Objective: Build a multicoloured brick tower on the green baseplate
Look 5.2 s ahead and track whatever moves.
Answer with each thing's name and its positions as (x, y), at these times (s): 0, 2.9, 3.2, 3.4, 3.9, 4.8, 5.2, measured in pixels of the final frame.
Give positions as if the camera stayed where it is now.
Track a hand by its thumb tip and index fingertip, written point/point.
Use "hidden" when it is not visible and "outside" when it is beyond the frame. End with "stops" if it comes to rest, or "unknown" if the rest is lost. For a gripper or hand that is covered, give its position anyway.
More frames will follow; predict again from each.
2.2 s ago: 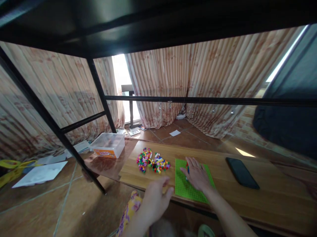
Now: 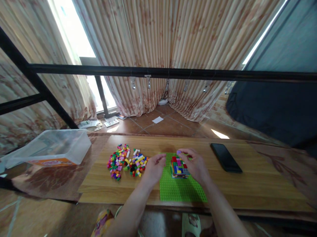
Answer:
light purple brick: (179, 152) (172, 156) stops
right hand: (179, 153)/(177, 152) (177, 153)/(174, 154) (178, 153)/(174, 154) (178, 153)/(173, 154) (185, 150)/(183, 151) (184, 151)/(181, 153) (189, 151)/(186, 152)

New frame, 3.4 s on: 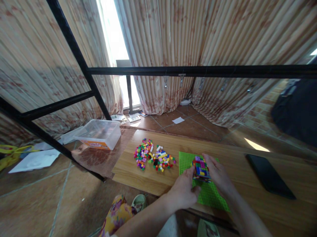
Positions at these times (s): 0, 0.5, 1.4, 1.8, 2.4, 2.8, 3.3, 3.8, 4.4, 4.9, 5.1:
white brick: hidden hidden hidden hidden (180, 150) (196, 160) (200, 158) stops
left hand: (200, 189)/(197, 167) (141, 157)/(145, 155) (156, 148)/(157, 149) (159, 147)/(159, 147) (182, 148)/(182, 145) (200, 158)/(199, 156) (196, 158)/(196, 157) (193, 160)/(196, 156) (198, 157)/(199, 156) stops
right hand: (205, 155)/(199, 156) (214, 154)/(210, 155) (213, 155)/(208, 156) (220, 156)/(214, 156) (221, 155)/(216, 152) (199, 166)/(201, 155) (204, 160)/(201, 160) (206, 161)/(201, 160) (207, 160)/(200, 157) stops

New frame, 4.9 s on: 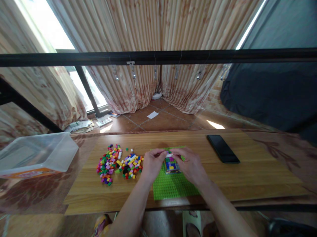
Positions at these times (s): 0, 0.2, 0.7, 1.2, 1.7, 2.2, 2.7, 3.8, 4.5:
left hand: (168, 152)/(169, 152) (167, 152)/(169, 152) (168, 152)/(169, 153) (167, 153)/(169, 153) (167, 153)/(168, 153) (167, 150)/(170, 152) (170, 152)/(173, 153) (113, 152)/(116, 150) (133, 155)/(135, 152)
right hand: (174, 154)/(168, 153) (174, 154)/(169, 152) (173, 153)/(171, 148) (173, 154)/(170, 148) (173, 154)/(170, 153) (179, 147)/(177, 145) (175, 154)/(173, 152) (140, 174)/(137, 171) (159, 154)/(155, 151)

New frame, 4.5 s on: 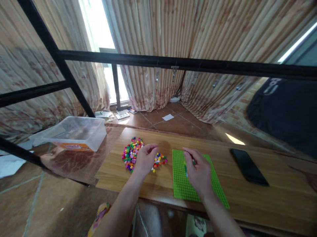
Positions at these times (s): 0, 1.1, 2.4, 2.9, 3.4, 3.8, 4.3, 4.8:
left hand: (159, 149)/(159, 147) (190, 166)/(197, 163) (189, 175)/(193, 165) (188, 172)/(192, 161) (189, 179)/(191, 160) (172, 161)/(176, 152) (152, 149)/(153, 144) (156, 150)/(158, 145)
right hand: (186, 153)/(181, 151) (193, 160)/(192, 160) (192, 160)/(192, 160) (198, 156)/(193, 156) (191, 158)/(191, 157) (190, 162)/(187, 160) (165, 164)/(161, 163) (165, 165)/(161, 166)

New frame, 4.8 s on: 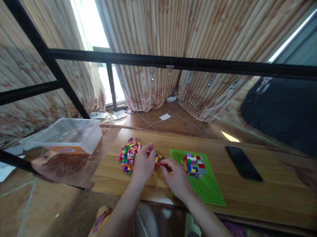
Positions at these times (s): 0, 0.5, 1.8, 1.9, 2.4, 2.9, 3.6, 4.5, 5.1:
small yellow brick: (159, 163) (199, 156) (193, 156) (193, 156) (193, 156) (193, 156) (193, 156) (193, 156) hidden
small orange brick: hidden hidden hidden hidden hidden hidden (159, 160) (168, 155) (201, 148)
left hand: (153, 150)/(155, 146) (165, 155)/(166, 151) (166, 155)/(169, 151) (159, 152)/(161, 147) (148, 155)/(154, 153) (149, 155)/(153, 154) (159, 158)/(161, 161) (172, 155)/(169, 152) (180, 159)/(177, 156)
right hand: (162, 166)/(158, 167) (202, 151)/(197, 149) (204, 149)/(200, 148) (205, 149)/(200, 148) (168, 166)/(161, 163) (162, 159)/(159, 159) (162, 162)/(159, 163) (171, 157)/(167, 152) (200, 150)/(198, 147)

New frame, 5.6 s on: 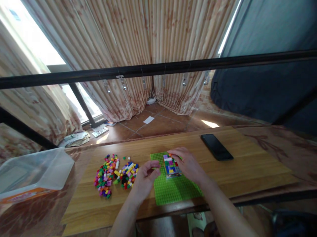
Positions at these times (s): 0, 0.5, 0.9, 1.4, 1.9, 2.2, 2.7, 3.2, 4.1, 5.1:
small orange-yellow brick: hidden hidden hidden hidden hidden hidden hidden (126, 185) (155, 156) hidden
left hand: (161, 170)/(160, 164) (165, 171)/(165, 166) (163, 171)/(164, 164) (166, 173)/(169, 160) (167, 175)/(167, 158) (160, 174)/(161, 160) (123, 179)/(129, 178) (121, 191)/(128, 186) (154, 158)/(158, 157) (162, 154)/(166, 153)
right hand: (173, 155)/(166, 154) (172, 156)/(165, 152) (176, 153)/(170, 147) (172, 155)/(168, 151) (169, 155)/(168, 149) (170, 154)/(170, 148) (177, 149)/(178, 146) (174, 151)/(175, 148) (171, 149)/(168, 149) (173, 150)/(170, 148)

